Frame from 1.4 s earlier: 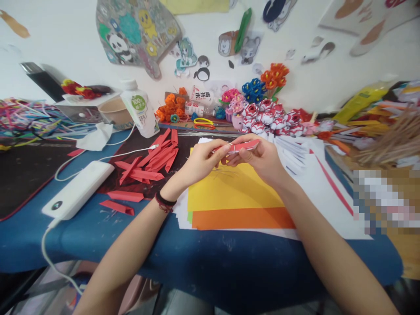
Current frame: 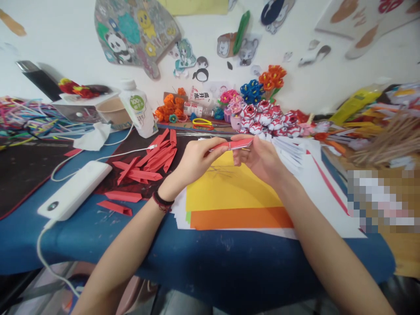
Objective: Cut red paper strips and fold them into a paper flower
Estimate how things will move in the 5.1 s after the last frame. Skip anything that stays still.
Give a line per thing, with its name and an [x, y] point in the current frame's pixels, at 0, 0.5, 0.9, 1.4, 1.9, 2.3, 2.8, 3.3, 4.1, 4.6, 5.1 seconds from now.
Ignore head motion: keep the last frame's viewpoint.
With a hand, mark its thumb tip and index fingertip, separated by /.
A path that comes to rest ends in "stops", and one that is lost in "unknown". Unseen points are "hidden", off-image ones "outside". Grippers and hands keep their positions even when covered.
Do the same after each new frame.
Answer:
bundle of folded red and white paper strips: [231, 145] [232, 153] [233, 154] [232, 153] [231, 153] [231, 151] [231, 152] [230, 152] [231, 151] [232, 151] [235, 154]
left hand: [229, 148]/[229, 148] [228, 155]/[229, 153] [229, 155]/[232, 154] [228, 155]/[231, 156] [229, 154]/[231, 155] [228, 153]/[230, 154] [229, 154]/[231, 155] [230, 153]/[232, 156] [229, 154]/[232, 156] [230, 152]/[231, 153] [232, 160]/[230, 164]
right hand: [254, 138]/[234, 141] [233, 156]/[231, 160] [233, 155]/[230, 158] [232, 155]/[229, 158] [233, 155]/[229, 156] [232, 154]/[229, 153] [231, 154]/[229, 155] [230, 154]/[230, 157] [230, 152]/[230, 157] [233, 151]/[231, 157] [234, 151]/[234, 146]

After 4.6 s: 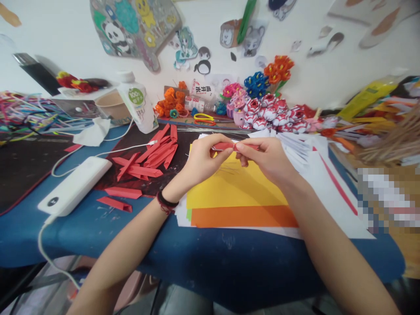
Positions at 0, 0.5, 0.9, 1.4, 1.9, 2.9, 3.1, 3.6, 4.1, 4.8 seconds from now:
left hand: [233, 148]/[234, 149] [234, 157]/[233, 161] [240, 155]/[239, 159] [229, 145]/[223, 147] [226, 144]/[225, 141] [227, 147]/[231, 144] [226, 146]/[231, 143] [226, 144]/[230, 142] [229, 148]/[231, 144] [228, 147]/[229, 141]
right hand: [236, 147]/[234, 153] [237, 147]/[236, 142] [238, 143]/[234, 135] [229, 150]/[229, 160] [235, 150]/[229, 149] [235, 152]/[235, 161] [235, 151]/[235, 161] [235, 151]/[231, 156] [237, 151]/[232, 145] [233, 152]/[231, 142]

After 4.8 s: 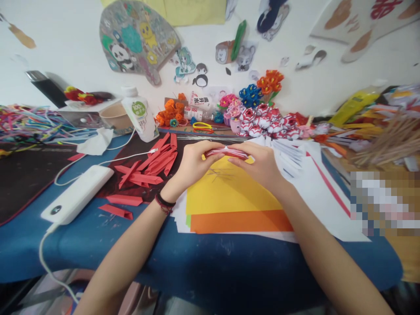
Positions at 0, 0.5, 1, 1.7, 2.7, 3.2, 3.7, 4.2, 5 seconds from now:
left hand: [225, 155]/[226, 148] [228, 157]/[231, 150] [230, 157]/[233, 152] [231, 155]/[231, 151] [230, 155]/[228, 150] [230, 153]/[228, 154] [231, 159]/[231, 154] [231, 162]/[231, 159] [230, 161]/[229, 156]
right hand: [229, 159]/[227, 150] [230, 159]/[227, 151] [234, 156]/[232, 154] [237, 156]/[233, 161] [231, 162]/[224, 159] [231, 157]/[227, 160] [230, 155]/[230, 162] [230, 156]/[229, 162] [233, 154]/[227, 155]

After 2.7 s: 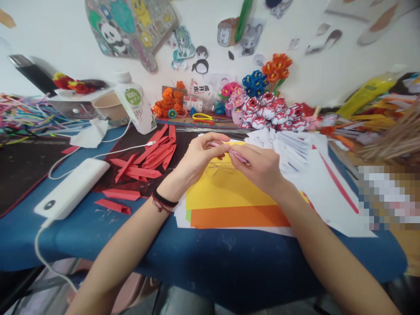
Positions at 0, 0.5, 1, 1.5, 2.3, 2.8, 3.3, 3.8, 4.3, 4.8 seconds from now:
bundle of folded red and white paper strips: [230, 150] [232, 146] [234, 146] [234, 146] [235, 147] [233, 148] [234, 148] [236, 150] [238, 151] [239, 152]
left hand: [233, 147]/[230, 141] [233, 145]/[230, 146] [234, 151]/[234, 146] [234, 155]/[234, 152] [233, 153]/[232, 148] [232, 154]/[231, 149] [231, 153]/[236, 147] [237, 156]/[239, 149] [240, 158]/[243, 150] [240, 158]/[246, 150]
right hand: [234, 154]/[226, 152] [234, 149]/[229, 153] [233, 147]/[233, 155] [233, 148]/[231, 154] [236, 146]/[229, 147] [234, 149]/[233, 137] [230, 156]/[229, 139] [232, 154]/[228, 147] [240, 152]/[231, 151] [242, 152]/[231, 152]

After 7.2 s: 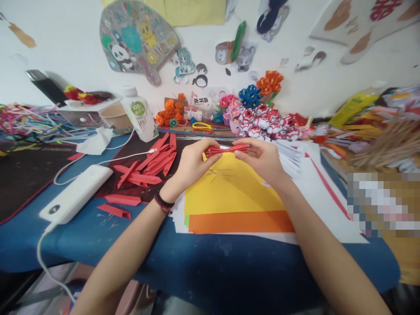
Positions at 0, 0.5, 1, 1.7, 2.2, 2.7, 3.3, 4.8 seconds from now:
left hand: [220, 155]/[219, 149] [228, 162]/[228, 161] [229, 161]/[229, 156] [227, 160]/[228, 155] [224, 161]/[226, 159] [224, 160]/[226, 158] [226, 164]/[228, 165] [225, 163]/[223, 168]
right hand: [235, 154]/[234, 145] [235, 155]/[236, 135] [223, 167]/[233, 125] [225, 171]/[230, 131] [230, 167]/[226, 145] [231, 157]/[232, 134] [231, 161]/[231, 147] [231, 163]/[228, 153]

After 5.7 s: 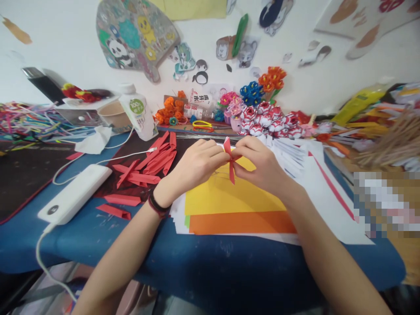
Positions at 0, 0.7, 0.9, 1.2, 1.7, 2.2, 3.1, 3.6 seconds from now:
bundle of folded red and white paper strips: [230, 158] [229, 157] [229, 157] [229, 156] [228, 157] [226, 158] [228, 158] [226, 150]
left hand: [228, 163]/[230, 159] [224, 158]/[225, 156] [226, 157]/[224, 160] [224, 158]/[220, 162] [225, 159]/[218, 162] [223, 160]/[223, 156] [224, 158]/[223, 161] [221, 156]/[219, 157]
right hand: [235, 163]/[233, 163] [234, 159]/[233, 159] [233, 159]/[230, 159] [233, 157]/[228, 158] [232, 158]/[229, 159] [230, 163]/[226, 155] [234, 156]/[232, 145] [230, 154]/[237, 158]

